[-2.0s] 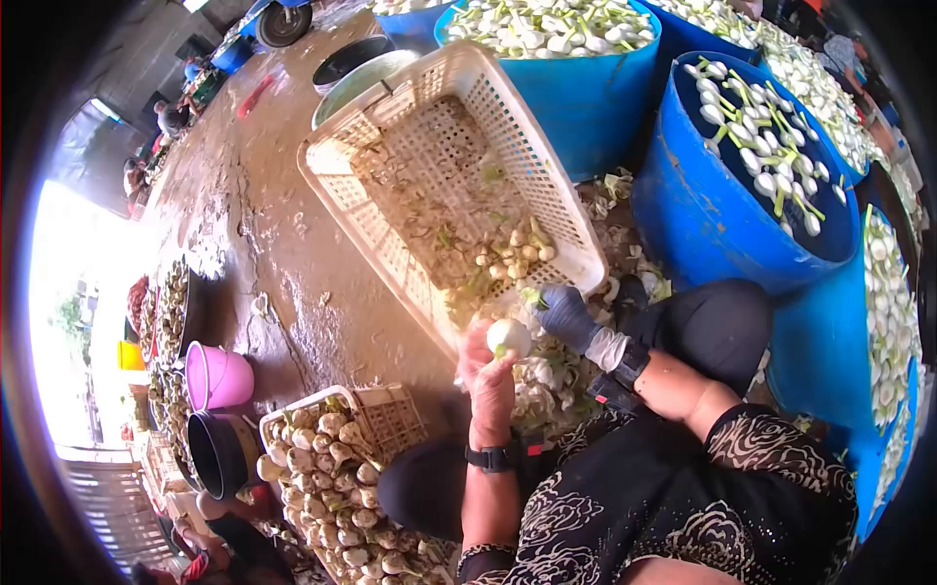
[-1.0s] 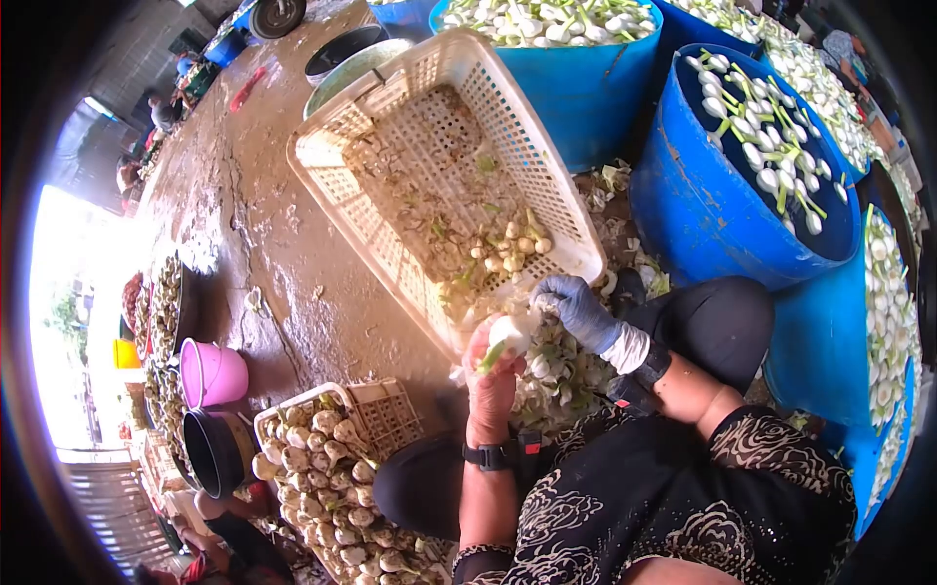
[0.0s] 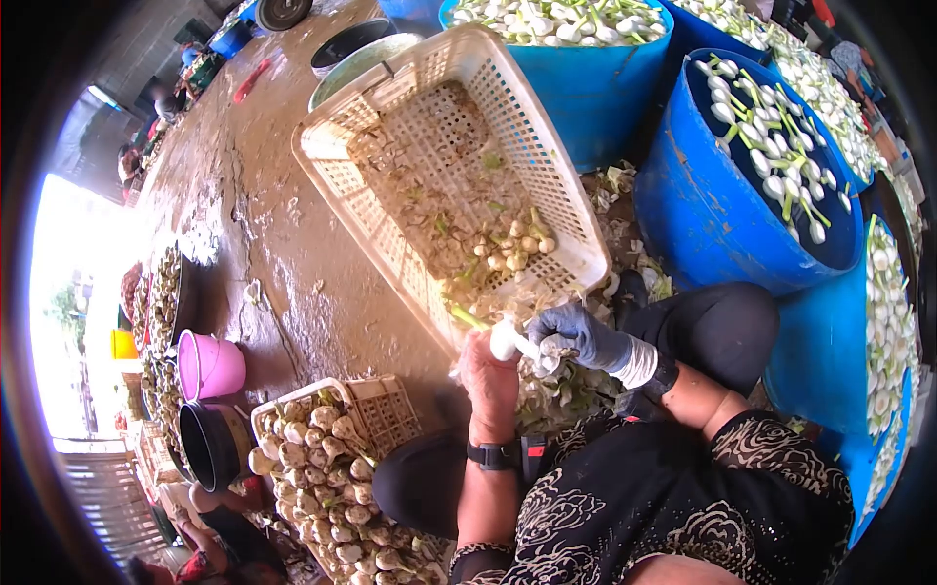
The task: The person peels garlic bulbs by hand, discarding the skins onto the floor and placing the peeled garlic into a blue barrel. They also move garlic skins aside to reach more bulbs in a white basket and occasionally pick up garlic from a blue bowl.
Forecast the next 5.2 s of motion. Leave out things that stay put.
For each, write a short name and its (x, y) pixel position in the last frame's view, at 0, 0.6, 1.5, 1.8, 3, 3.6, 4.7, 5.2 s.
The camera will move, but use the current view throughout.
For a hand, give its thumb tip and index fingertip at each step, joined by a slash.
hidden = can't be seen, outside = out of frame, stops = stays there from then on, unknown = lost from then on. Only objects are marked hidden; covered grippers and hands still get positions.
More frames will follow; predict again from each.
garlic bulb with green stem: hidden hidden hidden hidden (452, 322) (483, 330) (496, 327) (499, 328)
left hand: (490, 337)/(493, 320) (480, 337)/(490, 328) (472, 328)/(488, 329) (504, 329)/(508, 330) (466, 326)/(443, 314) (498, 341)/(473, 327) (466, 327)/(480, 319) (496, 324)/(487, 314)
right hand: (541, 347)/(542, 349) (529, 357)/(524, 334) (521, 331)/(527, 321) (489, 132)/(484, 143) (470, 308)/(476, 300) (493, 320)/(491, 326) (496, 318)/(492, 318) (504, 324)/(500, 315)

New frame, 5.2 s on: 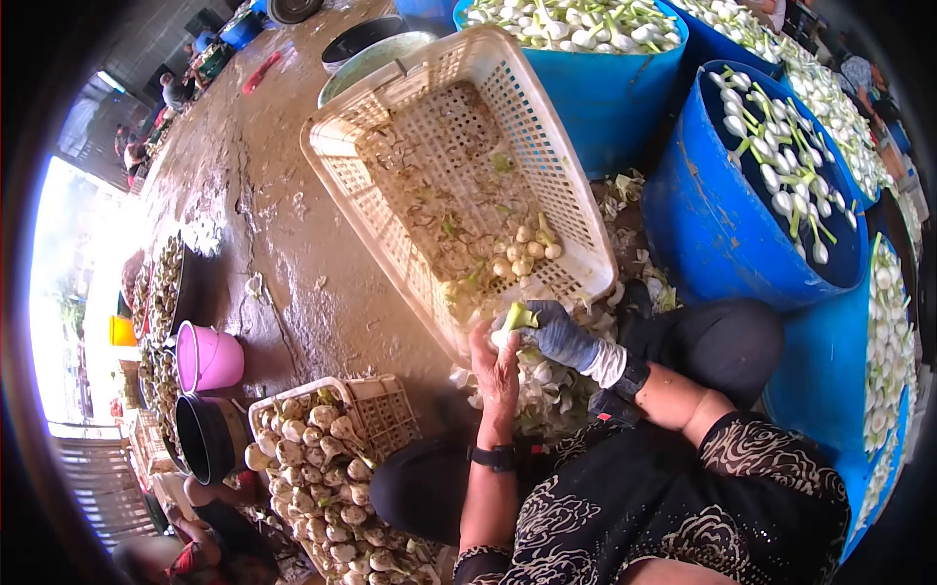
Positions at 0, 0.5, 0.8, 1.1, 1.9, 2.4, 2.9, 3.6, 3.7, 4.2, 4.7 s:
garlic bulb with green stem: (505, 335) (494, 343) (481, 347) (490, 354) (489, 371) (498, 341) hidden hidden hidden hidden hidden
garlic bulb with green stem: hidden hidden hidden hidden hidden hidden hidden (469, 321) (468, 322) (500, 336) (486, 339)
left hand: (502, 331)/(492, 320) (491, 334)/(493, 331) (454, 337)/(477, 319) (466, 337)/(488, 315) (450, 343)/(486, 318) (520, 347)/(524, 351) (506, 328)/(511, 326) (466, 325)/(460, 315) (478, 327)/(463, 314) (516, 348)/(484, 327) (469, 335)/(493, 330)
right hand: (510, 332)/(506, 322) (515, 324)/(517, 311) (541, 357)/(536, 345) (515, 352)/(503, 324) (507, 372)/(497, 351) (521, 346)/(505, 327) (451, 234)/(444, 224) (473, 272)/(465, 287) (488, 274)/(478, 293) (507, 329)/(492, 319) (512, 339)/(501, 320)

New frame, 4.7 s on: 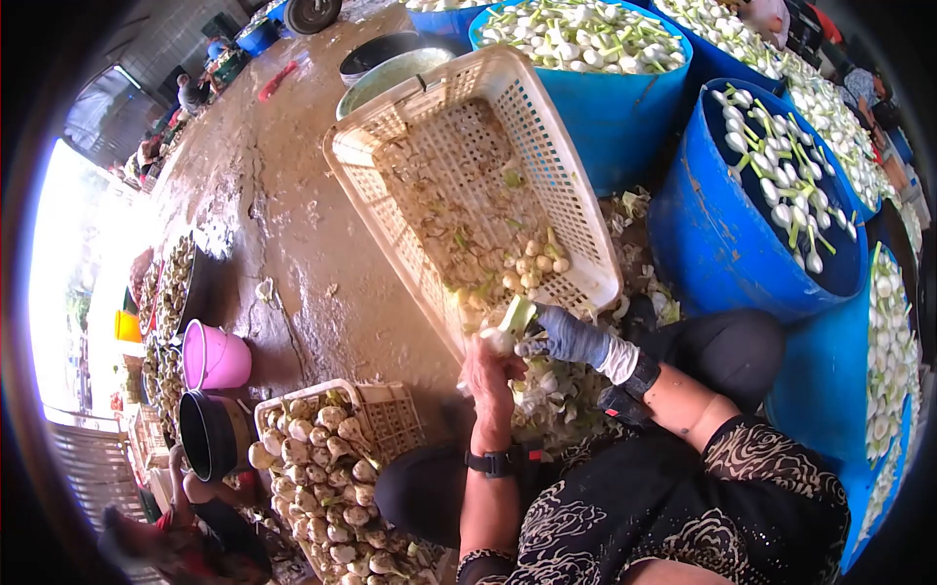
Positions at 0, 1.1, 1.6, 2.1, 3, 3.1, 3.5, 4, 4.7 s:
garlic bulb with green stem: (496, 342) (507, 347) (518, 348) (523, 348) (500, 351) (487, 353) (515, 357) hidden hidden
left hand: (481, 338)/(503, 335) (523, 355)/(504, 333) (528, 359)/(505, 341) (530, 362)/(514, 337) (480, 350)/(490, 337) (471, 351)/(485, 338) (513, 350)/(525, 355) (498, 332)/(511, 335) (482, 331)/(482, 321)
right hand: (521, 343)/(511, 325) (534, 349)/(530, 323) (539, 323)/(544, 321) (541, 323)/(542, 320) (541, 317)/(542, 315) (549, 340)/(541, 332) (528, 344)/(524, 336) (452, 259)/(453, 252) (471, 297)/(464, 295)

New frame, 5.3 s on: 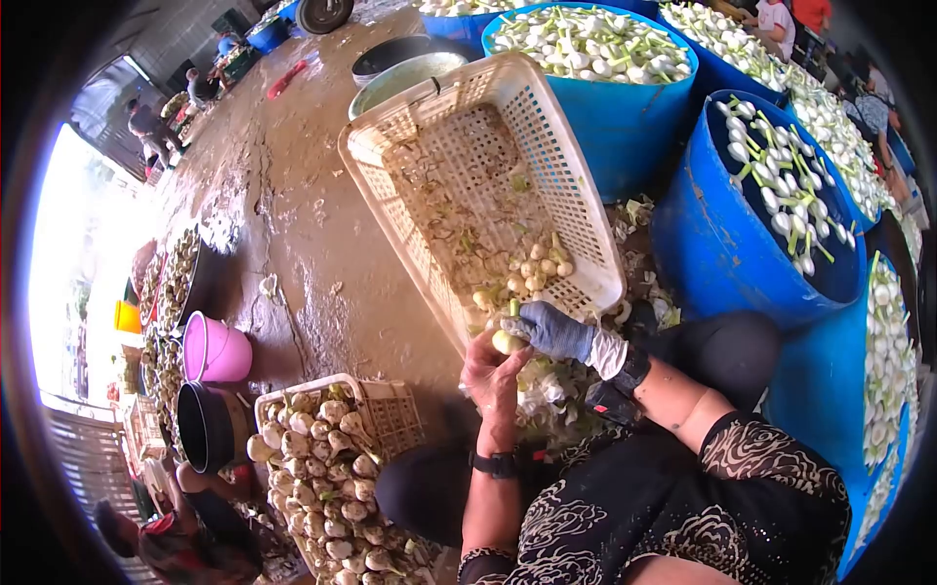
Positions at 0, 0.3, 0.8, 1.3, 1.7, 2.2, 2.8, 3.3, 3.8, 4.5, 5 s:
garlic bulb with green stem: (508, 339) (502, 351) (502, 345) (523, 346) (531, 344) (523, 343) (532, 347) (534, 351) (529, 350) (494, 357) (525, 351)
left hand: (526, 348)/(497, 331) (488, 347)/(499, 335) (516, 344)/(502, 329) (539, 352)/(521, 329) (541, 357)/(522, 331) (528, 355)/(510, 329) (541, 354)/(527, 331) (541, 357)/(529, 334) (534, 355)/(520, 335) (479, 346)/(499, 338) (551, 357)/(553, 370)
right hand: (505, 326)/(521, 328) (527, 348)/(527, 343) (530, 333)/(537, 323) (532, 332)/(527, 323) (537, 323)/(551, 324) (545, 337)/(537, 315) (549, 325)/(549, 313) (549, 332)/(555, 326) (545, 339)/(549, 325) (557, 351)/(561, 336) (547, 357)/(527, 343)

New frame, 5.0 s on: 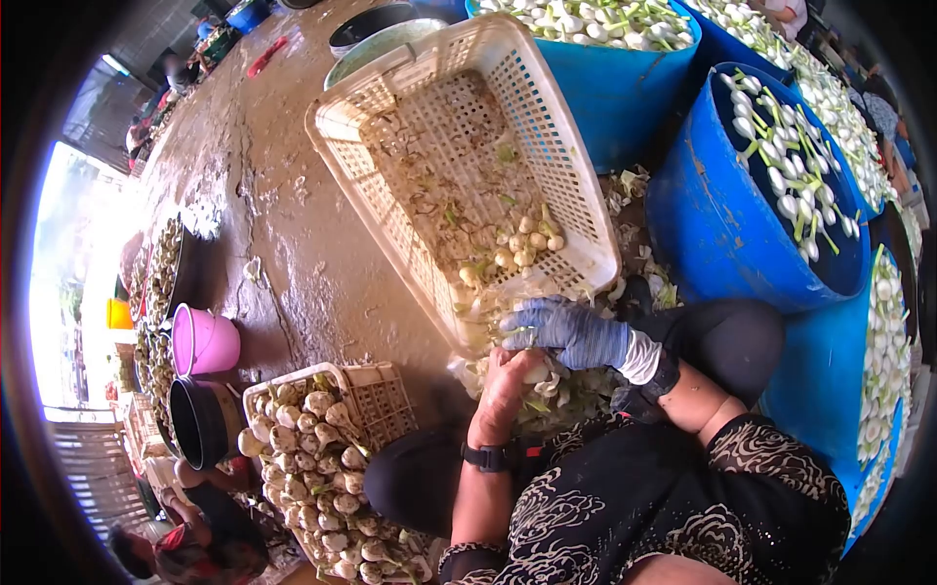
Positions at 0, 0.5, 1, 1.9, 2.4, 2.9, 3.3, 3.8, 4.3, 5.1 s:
garlic bulb with green stem: (512, 342) (504, 320) hidden hidden hidden hidden hidden hidden hidden hidden
garlic bulb with green stem: (468, 275) (468, 275) (468, 275) (460, 293) (478, 325) (504, 339) (502, 343) (514, 335) (511, 329) (521, 351)
left hand: (540, 349)/(543, 362) (516, 331)/(510, 316) (570, 367)/(560, 348) (446, 318)/(440, 305) (495, 336)/(461, 310) (509, 349)/(482, 321) (499, 344)/(501, 317) (542, 346)/(504, 318) (507, 330)/(502, 310) (524, 357)/(515, 324)
right hand: (536, 349)/(513, 334) (530, 327)/(522, 315) (480, 151)/(487, 161) (466, 304)/(457, 290) (506, 325)/(496, 299) (529, 307)/(534, 301) (535, 303)/(530, 296) (521, 321)/(519, 317) (528, 334)/(524, 312) (546, 313)/(552, 295)

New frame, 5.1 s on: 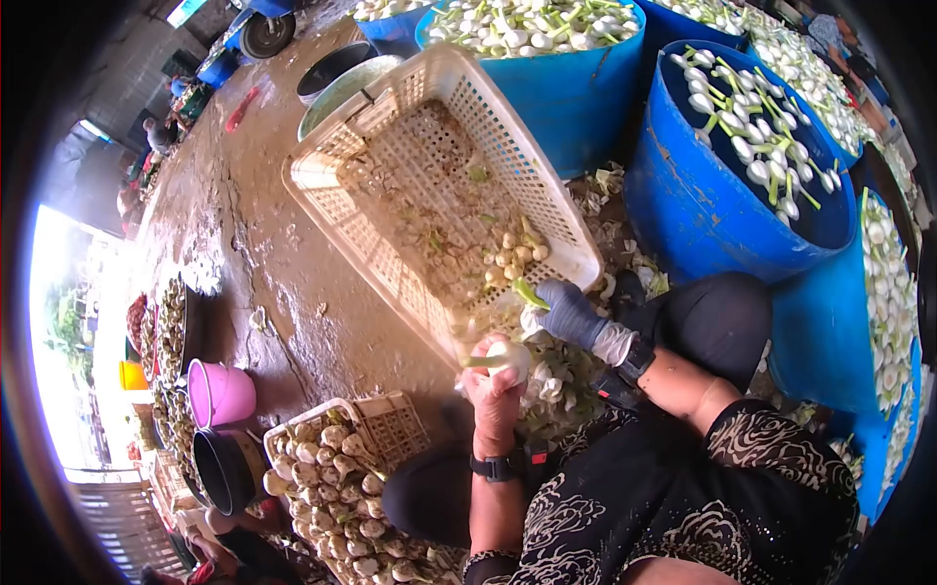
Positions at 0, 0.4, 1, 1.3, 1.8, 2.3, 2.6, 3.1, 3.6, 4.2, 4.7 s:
garlic bulb with green stem: (505, 361) (496, 349) (504, 362) (477, 365) (477, 369) (528, 381) (468, 280) hidden hidden hidden hidden
garlic bulb with green stem: hidden hidden hidden hidden hidden hidden hidden hidden (487, 290) (482, 341) (482, 351)
left hand: (508, 366)/(497, 337) (516, 352)/(487, 337) (495, 347)/(497, 344) (456, 352)/(465, 343) (442, 355)/(472, 354) (516, 361)/(526, 373) (453, 350)/(496, 351) (472, 325)/(486, 324) (475, 329)/(469, 325) (501, 345)/(465, 331) (462, 358)/(473, 346)
right hand: (531, 322)/(534, 304) (521, 339)/(514, 328) (526, 340)/(526, 342) (534, 401)/(529, 389) (535, 337)/(542, 333) (521, 353)/(503, 337) (497, 284)/(502, 288) (476, 279)/(477, 272) (474, 277)/(471, 276) (476, 321)/(489, 321) (504, 346)/(499, 331)

